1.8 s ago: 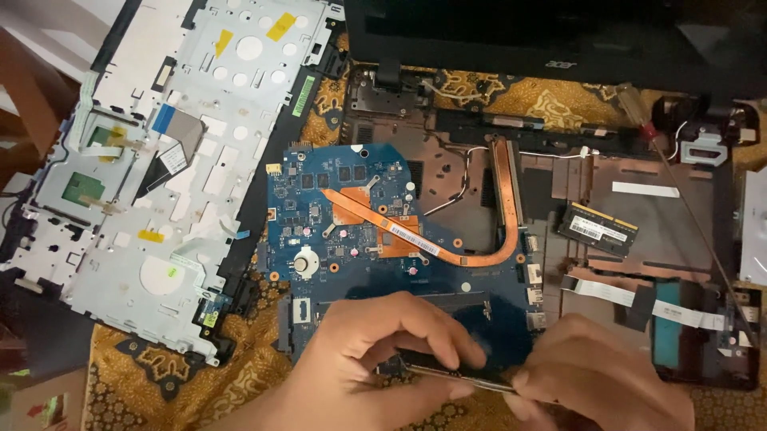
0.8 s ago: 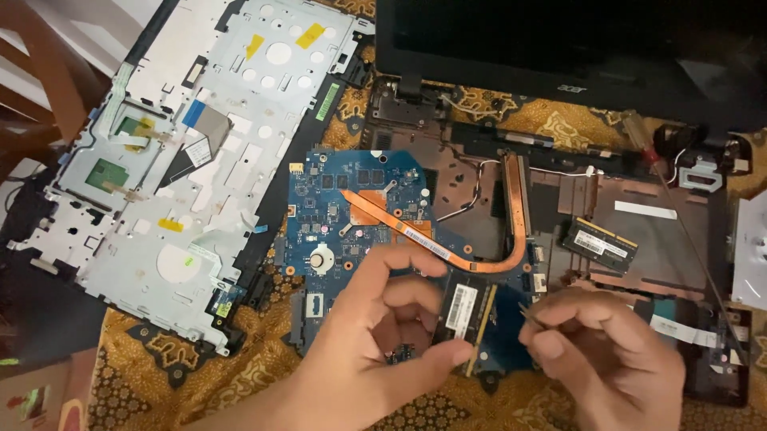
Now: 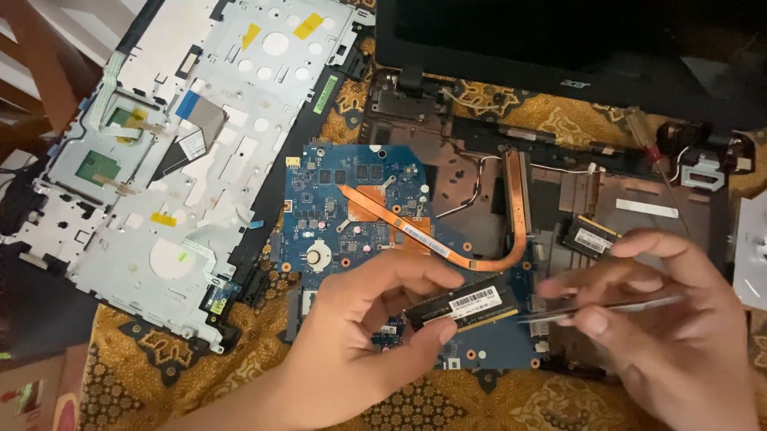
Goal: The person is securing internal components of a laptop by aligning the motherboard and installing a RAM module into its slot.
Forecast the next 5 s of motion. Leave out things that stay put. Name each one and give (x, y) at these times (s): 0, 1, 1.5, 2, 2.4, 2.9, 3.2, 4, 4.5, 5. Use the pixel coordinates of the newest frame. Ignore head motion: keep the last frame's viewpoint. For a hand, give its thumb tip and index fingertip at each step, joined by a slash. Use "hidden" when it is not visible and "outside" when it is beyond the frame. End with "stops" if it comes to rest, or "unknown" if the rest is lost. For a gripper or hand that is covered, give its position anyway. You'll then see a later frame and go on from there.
black RAM module with white label: (461, 308) (472, 322) (475, 327) (475, 328) (476, 327) (477, 327) (477, 327) (477, 332) (473, 340) (483, 364)
metal tweezers: (599, 309) (573, 329) (562, 332) (560, 331) (561, 332) (560, 331) (560, 331) (561, 335) (559, 339) (569, 363)
left hand: (447, 326)/(456, 282) (457, 328)/(470, 296) (463, 334)/(475, 300) (463, 337)/(473, 303) (464, 336)/(474, 301) (464, 337)/(475, 303) (465, 336)/(475, 303) (469, 352)/(463, 295) (458, 354)/(451, 291) (469, 360)/(470, 325)
right hand: (584, 306)/(608, 248) (544, 324)/(570, 260) (527, 333)/(556, 266) (525, 330)/(553, 267) (524, 331)/(549, 268) (521, 332)/(547, 270) (519, 331)/(547, 271) (524, 332)/(559, 286) (523, 361)/(567, 283) (541, 367)/(585, 293)

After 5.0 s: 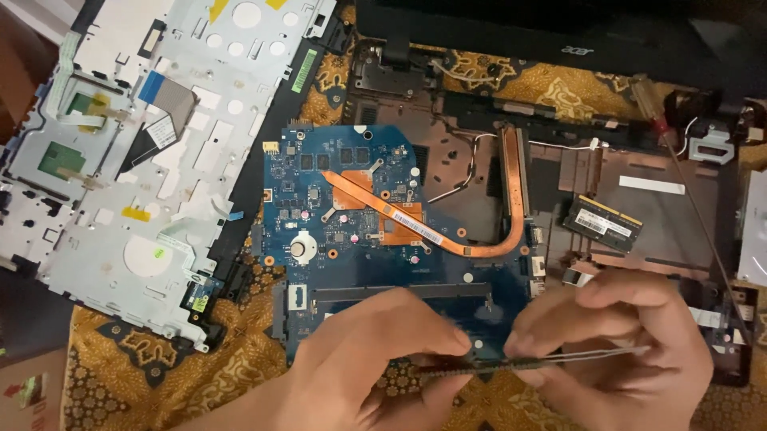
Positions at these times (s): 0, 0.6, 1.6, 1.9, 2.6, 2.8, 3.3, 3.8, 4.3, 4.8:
black RAM module with white label: (477, 368) (477, 393) (489, 412) (490, 413) (491, 398) (485, 392) (375, 241) (356, 283) (359, 305) (369, 320)
metal tweezers: (569, 357) (576, 386) (503, 397) (501, 399) (502, 374) (531, 364) (674, 196) (659, 201) (633, 215) (633, 215)
left hand: (463, 362)/(463, 326) (484, 416)/(494, 401) (462, 428)/(478, 392) (461, 423)/(478, 391) outside/(481, 398) outside/(473, 392) (377, 255)/(361, 201) (348, 293)/(351, 245) (360, 318)/(359, 230) (357, 331)/(329, 315)
right hand: (540, 361)/(587, 282) (562, 396)/(594, 330) outside/(518, 384) outside/(511, 396) (539, 393)/(517, 358) (538, 373)/(522, 337) (670, 226)/(685, 206) (663, 213)/(667, 193) (479, 347)/(472, 290) (391, 348)/(401, 273)

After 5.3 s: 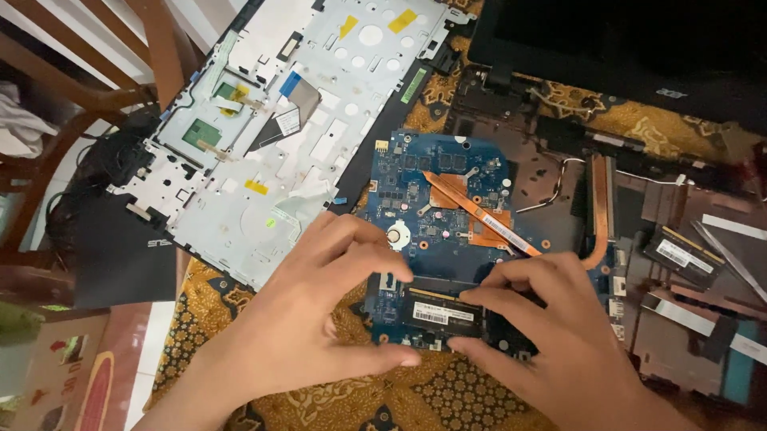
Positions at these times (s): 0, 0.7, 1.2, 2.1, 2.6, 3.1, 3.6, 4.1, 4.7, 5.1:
black RAM module with white label: (443, 314) (441, 309) (439, 301) stops
left hand: (418, 356)/(414, 278) (427, 324)/(414, 319) (425, 323)/(418, 320) (424, 309)/(420, 305) (424, 307)/(412, 268) (425, 305)/(412, 269) (424, 304)/(413, 268) (424, 305)/(411, 268) (425, 320)/(374, 200) (423, 321)/(379, 198)
right hand: (456, 343)/(458, 295) (464, 338)/(464, 294) (475, 338)/(474, 315) outside/(473, 318) (477, 337)/(475, 319) (473, 331)/(473, 276) (474, 330)/(475, 281) (472, 330)/(473, 281) (505, 340)/(521, 248) (480, 343)/(527, 207)

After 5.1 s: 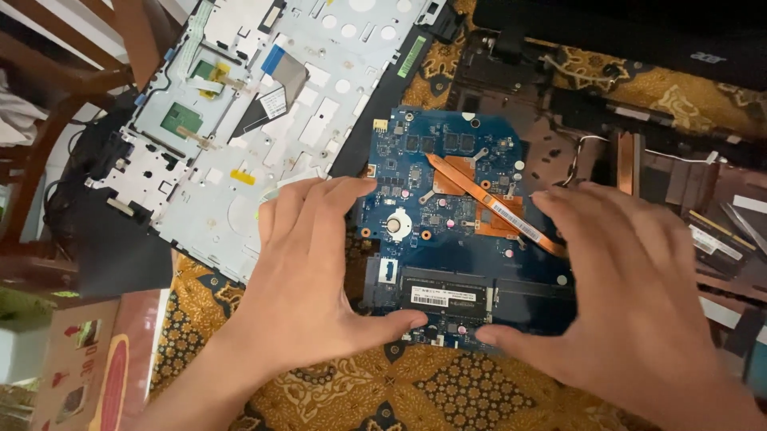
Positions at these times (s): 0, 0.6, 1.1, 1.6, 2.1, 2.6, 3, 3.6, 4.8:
black RAM module with white label: (717, 244) (717, 244) (717, 244) (717, 244) (717, 244) (717, 244) (717, 244) hidden (588, 324)
left hand: (423, 320)/(372, 188) (424, 318)/(366, 186) (419, 315)/(376, 191) (415, 311)/(378, 192) (416, 312)/(380, 196) (414, 307)/(383, 198) (414, 304)/(380, 201) (429, 316)/(396, 204) (520, 379)/(515, 280)
right hand: (485, 338)/(538, 192) (476, 328)/(529, 184) (471, 316)/(531, 184) (476, 325)/(532, 195) (478, 319)/(531, 198) (476, 320)/(530, 196) (471, 318)/(529, 198) (693, 232)/(704, 199) (578, 336)/(574, 302)

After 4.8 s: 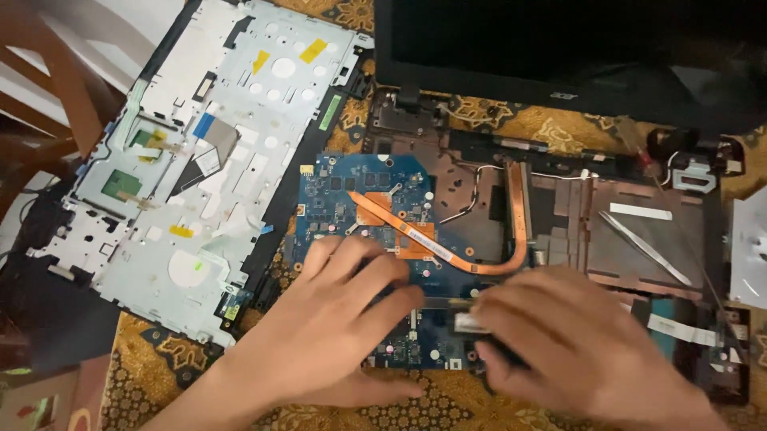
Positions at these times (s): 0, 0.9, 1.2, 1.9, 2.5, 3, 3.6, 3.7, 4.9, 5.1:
black RAM module with white label: (491, 332) (452, 325) (447, 324) (452, 326) (460, 323) stops
left hand: (430, 390)/(417, 300) (431, 353)/(407, 303) (431, 352)/(406, 303) (427, 346)/(405, 350) (435, 354)/(419, 356) (434, 345)/(419, 344) (445, 333)/(415, 320) (445, 335)/(420, 310) (441, 338)/(425, 297) (453, 359)/(432, 329)
right hand: (485, 344)/(477, 313) (465, 366)/(446, 331) (455, 397)/(446, 343) (470, 396)/(456, 355) (505, 364)/(508, 330) (502, 359)/(505, 323) (502, 356)/(503, 305) (501, 355)/(503, 303) (521, 335)/(547, 222) (507, 352)/(536, 228)

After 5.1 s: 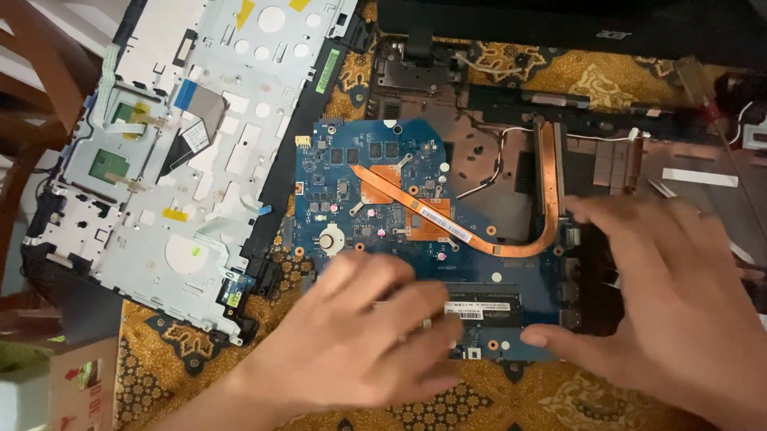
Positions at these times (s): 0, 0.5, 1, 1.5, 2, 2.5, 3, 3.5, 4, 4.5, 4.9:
left hand: (470, 357)/(445, 325) (456, 360)/(454, 333) (450, 354)/(446, 330) (449, 360)/(443, 331) (455, 348)/(469, 328) (463, 385)/(471, 329) (458, 376)/(468, 329) (372, 249)/(337, 197) (369, 245)/(296, 182) (327, 236)/(252, 162) (283, 222)/(236, 147)
right hand: (530, 338)/(569, 200) (524, 326)/(574, 191) (516, 325)/(572, 194) (519, 323)/(572, 197) (528, 313)/(569, 197) (521, 313)/(567, 196) (531, 308)/(574, 193) (544, 279)/(585, 187) (552, 277)/(587, 192) (579, 275)/(639, 192) (620, 282)/(663, 199)

